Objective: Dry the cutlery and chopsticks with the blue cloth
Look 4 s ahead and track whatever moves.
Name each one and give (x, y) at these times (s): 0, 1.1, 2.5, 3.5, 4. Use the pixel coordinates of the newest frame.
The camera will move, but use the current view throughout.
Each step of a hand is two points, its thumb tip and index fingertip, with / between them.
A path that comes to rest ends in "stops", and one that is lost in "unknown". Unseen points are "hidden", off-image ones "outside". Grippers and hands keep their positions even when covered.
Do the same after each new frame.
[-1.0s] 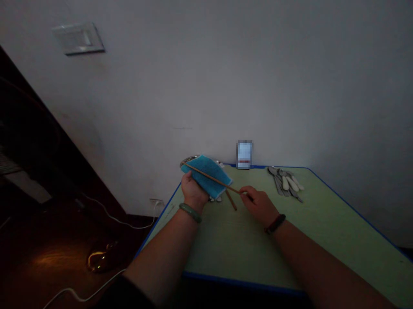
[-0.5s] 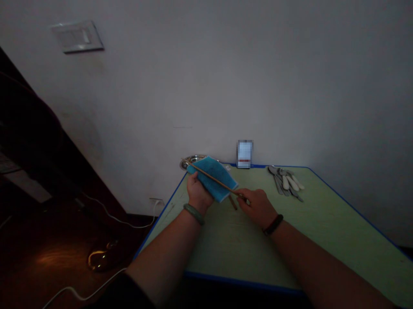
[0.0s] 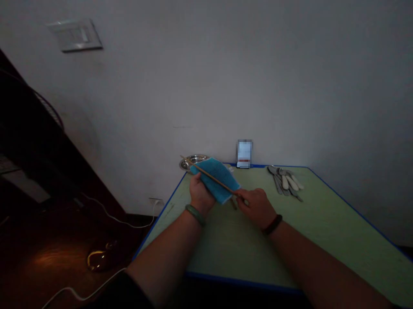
blue cloth: (217, 179) (204, 174) stops
wooden chopstick: (215, 180) (231, 180) (239, 183) (268, 173) (284, 174)
left hand: (202, 171)/(214, 165) (189, 169)/(198, 160) stops
right hand: (238, 198)/(232, 195) (261, 185)/(255, 184) (270, 188)/(265, 189) (294, 184)/(290, 183) (304, 188)/(303, 188)

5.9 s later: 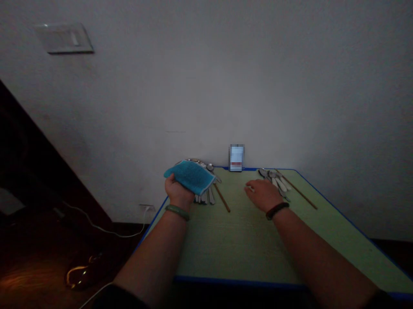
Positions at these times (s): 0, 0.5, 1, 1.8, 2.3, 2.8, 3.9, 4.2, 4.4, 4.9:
wooden chopstick: (219, 192) (219, 192) (221, 193) (224, 193) (224, 194) (226, 192) (210, 192) (209, 192) (209, 192) (210, 188)
right hand: (246, 187)/(247, 188) (226, 204)/(229, 206) (232, 206)/(232, 211) (236, 209)/(238, 214) (237, 215)/(238, 217) (236, 211)/(236, 212) (229, 208)/(228, 210) (229, 208)/(227, 210) (229, 206)/(227, 209) (235, 201)/(231, 202)

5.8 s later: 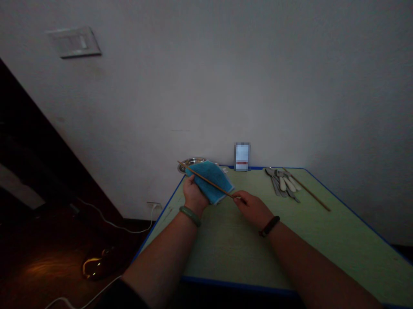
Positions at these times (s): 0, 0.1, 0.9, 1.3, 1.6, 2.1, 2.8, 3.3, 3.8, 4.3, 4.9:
blue cloth: (211, 181) (212, 181) (214, 182) (214, 182) (215, 183) (214, 183) (209, 180) (209, 181) (208, 180) (203, 177) (200, 177)
wooden chopstick: (212, 184) (211, 184) (210, 181) (210, 182) (211, 182) (212, 181) (214, 184) (218, 185) (220, 189) (220, 187) (223, 185)
left hand: (197, 173)/(208, 166) (197, 174)/(208, 167) (200, 176)/(211, 169) (200, 176)/(211, 168) (200, 175)/(210, 168) (200, 176)/(211, 168) (194, 174)/(206, 166) (194, 174)/(207, 166) (193, 174)/(204, 165) (186, 172)/(197, 163) (184, 173)/(195, 163)
right hand: (235, 199)/(231, 198) (235, 199)/(230, 198) (234, 199)/(230, 197) (235, 198)/(229, 194) (234, 200)/(225, 193) (234, 201)/(228, 195) (238, 198)/(231, 197) (242, 201)/(235, 196) (239, 204)/(232, 197) (244, 202)/(240, 200) (250, 194)/(246, 196)

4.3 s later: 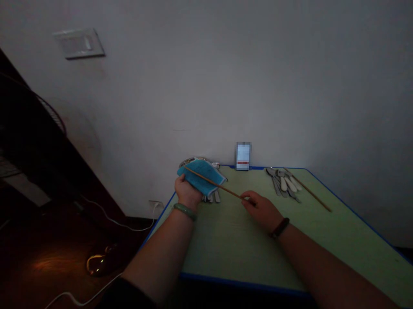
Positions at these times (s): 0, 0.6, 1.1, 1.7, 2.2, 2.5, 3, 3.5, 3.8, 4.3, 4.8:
blue cloth: (203, 176) (200, 176) (201, 176) (203, 177) (205, 177) (206, 178) (208, 179) (211, 180) (212, 181) stops
left hand: (186, 171)/(197, 162) (185, 171)/(195, 162) (184, 172)/(195, 161) (186, 172)/(196, 162) (189, 172)/(200, 163) (190, 171)/(202, 163) (192, 172)/(204, 164) (195, 172)/(208, 165) (196, 173)/(209, 166) (199, 173)/(211, 166) (201, 173)/(213, 167)
right hand: (243, 201)/(240, 199) (250, 194)/(246, 195) (246, 197)/(239, 195) (244, 202)/(237, 197) (243, 203)/(236, 197) (243, 201)/(235, 197) (242, 202)/(233, 198) (241, 202)/(233, 196) stops

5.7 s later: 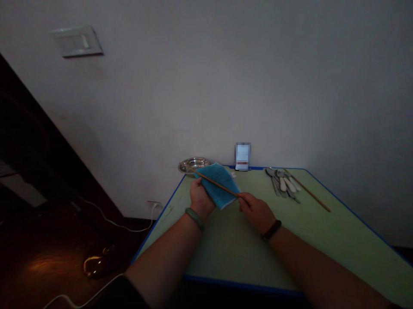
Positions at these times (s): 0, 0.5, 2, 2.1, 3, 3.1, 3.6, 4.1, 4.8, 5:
blue cloth: (218, 185) (219, 185) (213, 182) (212, 182) (207, 179) (207, 179) (207, 179) (208, 179) stops
left hand: (204, 176)/(215, 170) (205, 176)/(216, 170) (198, 174)/(210, 166) (196, 174)/(209, 165) (191, 173)/(202, 165) (191, 173)/(202, 164) (190, 174)/(202, 165) (191, 174)/(203, 165) (194, 174)/(206, 165) (194, 173)/(207, 165)
right hand: (240, 199)/(235, 196) (239, 200)/(230, 195) (241, 207)/(232, 199) (242, 207)/(232, 199) (252, 197)/(243, 194) (252, 196)/(244, 193) (249, 198)/(239, 195) (247, 203)/(237, 196) stops

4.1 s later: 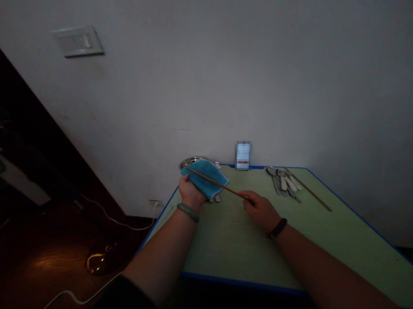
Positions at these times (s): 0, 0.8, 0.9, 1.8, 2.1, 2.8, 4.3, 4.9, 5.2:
blue cloth: (206, 178) (208, 179) (209, 179) (212, 180) (213, 181) (216, 183) (215, 182) stops
left hand: (190, 172)/(202, 164) (193, 172)/(205, 164) (193, 172)/(206, 163) (197, 173)/(208, 165) (198, 173)/(211, 165) (203, 174)/(215, 168) (200, 172)/(213, 164) stops
right hand: (245, 202)/(236, 195) (242, 200)/(234, 196) (242, 201)/(234, 197) (238, 205)/(228, 196) (238, 204)/(228, 195) (236, 203)/(227, 194) (237, 204)/(228, 197) stops

